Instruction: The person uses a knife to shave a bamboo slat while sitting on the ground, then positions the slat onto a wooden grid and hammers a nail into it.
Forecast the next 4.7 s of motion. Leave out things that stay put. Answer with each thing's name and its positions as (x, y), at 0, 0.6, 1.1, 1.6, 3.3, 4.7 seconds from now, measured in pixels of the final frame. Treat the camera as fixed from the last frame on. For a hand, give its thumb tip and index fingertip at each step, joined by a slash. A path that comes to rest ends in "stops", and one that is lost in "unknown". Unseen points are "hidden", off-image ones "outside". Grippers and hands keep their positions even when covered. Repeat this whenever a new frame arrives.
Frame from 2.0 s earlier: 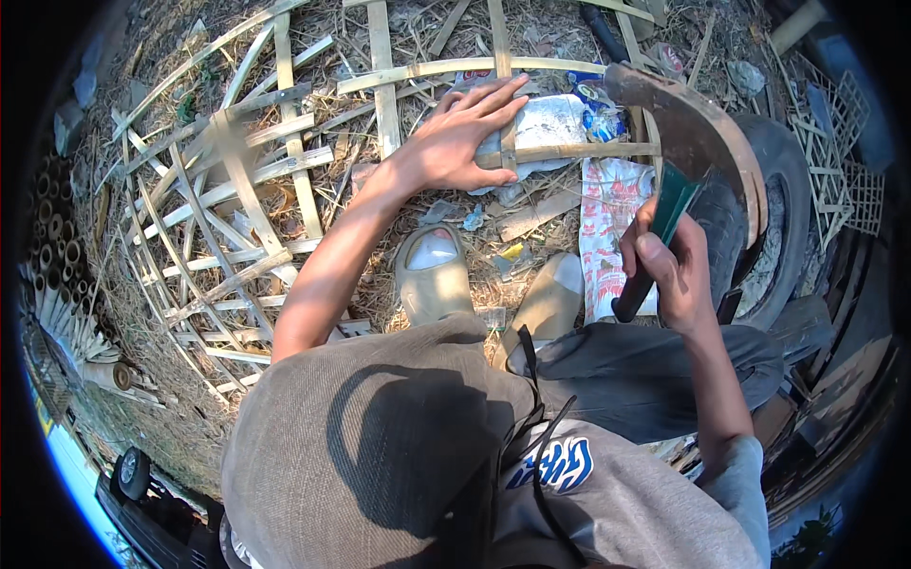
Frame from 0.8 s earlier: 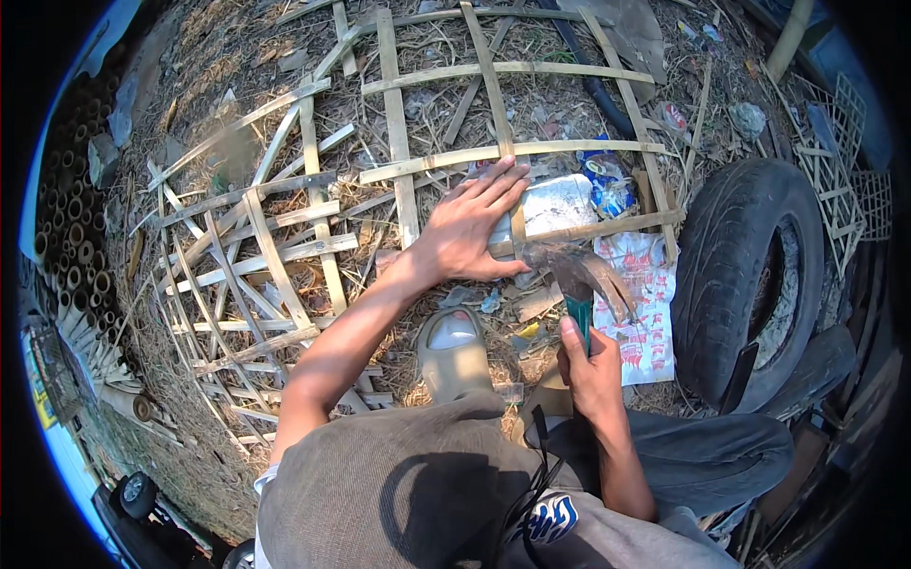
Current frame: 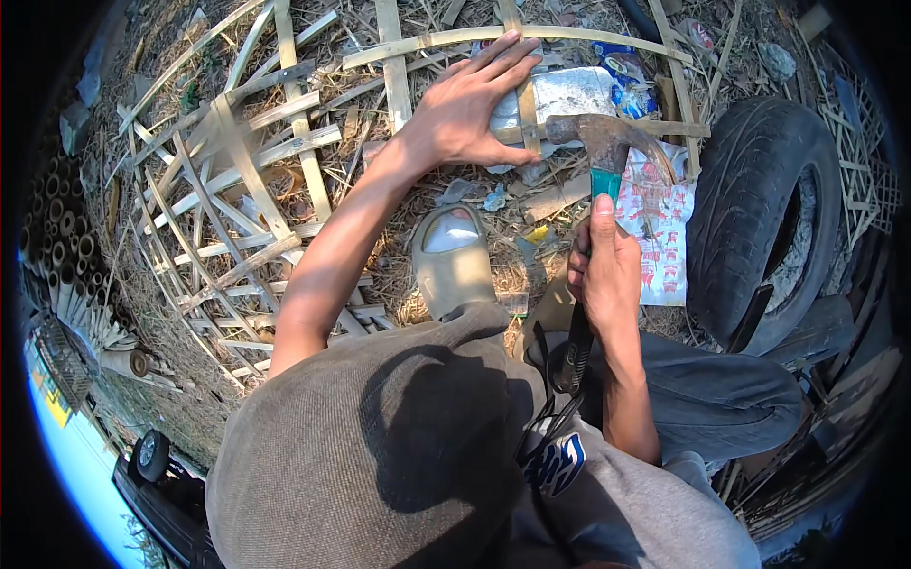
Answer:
claw hammer with green and black handle: (605, 186) (587, 194) (595, 187) hidden (648, 229) (574, 195)
left hand: (533, 152)/(540, 54) (536, 147)/(548, 53) (538, 150)/(547, 57) (536, 156)/(538, 56) (524, 165)/(546, 57) (525, 178)/(547, 52)
right hand: (605, 197)/(581, 251) (583, 208)/(558, 243) (594, 200)/(563, 245) unknown

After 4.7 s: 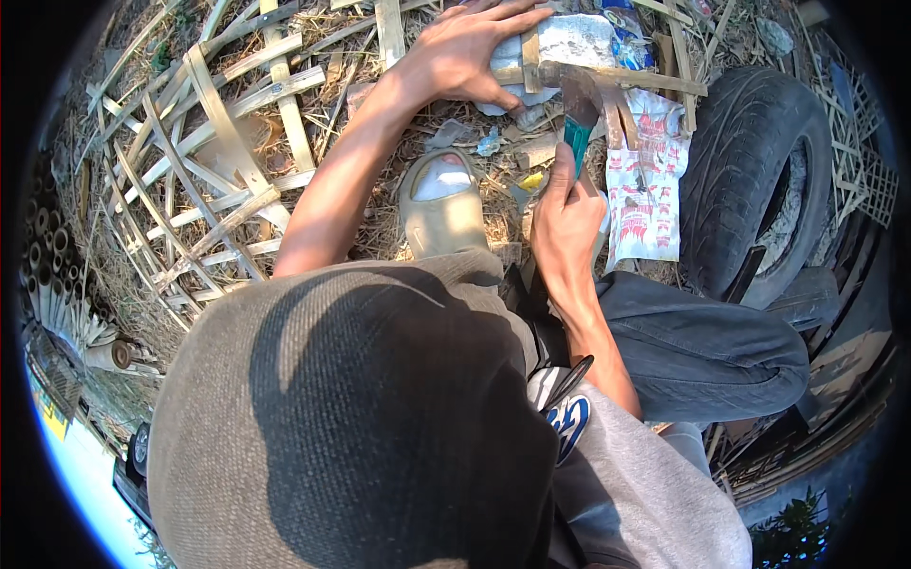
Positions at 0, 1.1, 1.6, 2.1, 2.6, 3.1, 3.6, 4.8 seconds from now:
claw hammer with green and black handle: (576, 139) (597, 190) (603, 191) (609, 154) (605, 133) (603, 124) (655, 131) (585, 56)
left hand: (524, 121)/outside (529, 125)/(547, 1) (496, 109)/(558, 8) (521, 130)/(550, 3) (517, 123)/(546, 3) (520, 123)/(545, 1) (534, 115)/(546, 5) (537, 98)/(553, 45)
right hand: (561, 150)/(546, 184) (583, 193)/(609, 220) (607, 208)/(643, 181) (607, 173)/(643, 149) (604, 172)/(636, 145) (598, 147)/(636, 138) (647, 135)/(649, 139) (543, 70)/(541, 76)

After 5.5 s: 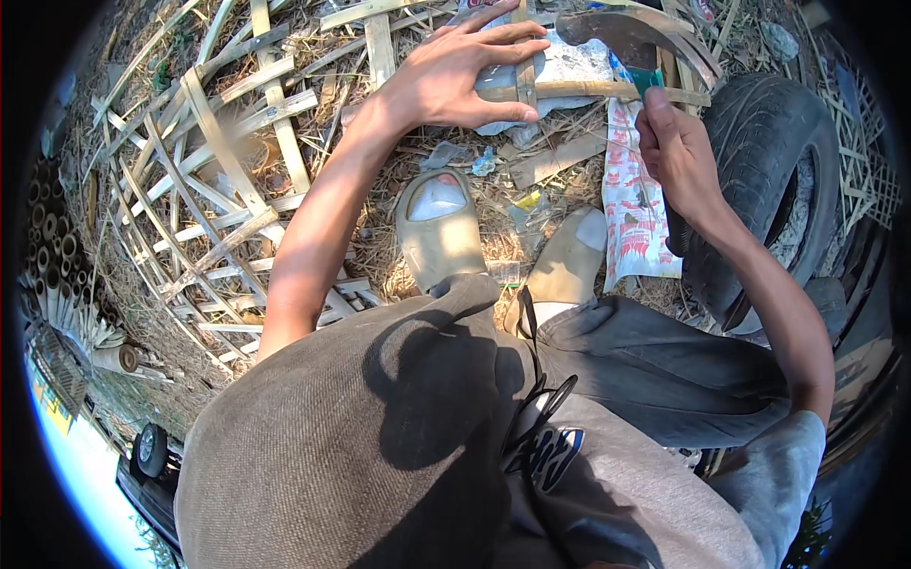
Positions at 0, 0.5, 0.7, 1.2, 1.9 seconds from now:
claw hammer with green and black handle: (649, 85) (626, 130) (626, 129) (621, 131) (717, 162)
left hand: (531, 118)/(543, 41) (531, 114)/(535, 43) (530, 115)/(536, 44) (536, 116)/(535, 45) (507, 121)/(524, 53)
right hand: (650, 95)/(653, 148) (627, 141)/(635, 191) (625, 140)/(635, 189) (620, 141)/(628, 187) (714, 175)/(710, 212)

